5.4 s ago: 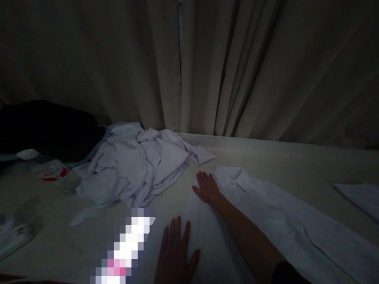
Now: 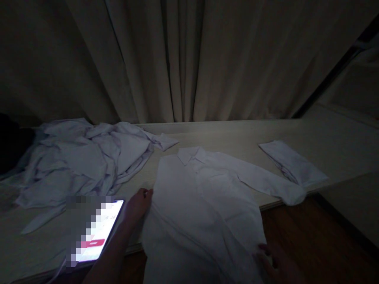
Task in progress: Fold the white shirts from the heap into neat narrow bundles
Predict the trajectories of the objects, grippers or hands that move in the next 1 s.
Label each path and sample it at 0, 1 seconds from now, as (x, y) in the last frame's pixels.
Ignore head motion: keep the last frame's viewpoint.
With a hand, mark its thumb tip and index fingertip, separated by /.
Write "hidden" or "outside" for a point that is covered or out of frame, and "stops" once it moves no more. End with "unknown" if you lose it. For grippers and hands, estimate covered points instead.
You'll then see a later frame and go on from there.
left hand: (151, 190)/(149, 194) (144, 226)/(146, 228)
right hand: (261, 255)/(260, 250) (243, 256)/(234, 240)

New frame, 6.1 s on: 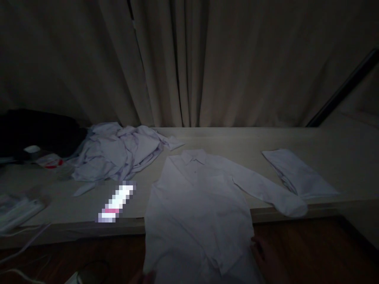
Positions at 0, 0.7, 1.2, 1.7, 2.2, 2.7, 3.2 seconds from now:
white long-sleeved collared shirt: (200, 216) (200, 219) (200, 222) (201, 225) stops
right hand: (253, 244)/(251, 239) (272, 251)/(268, 254) unknown

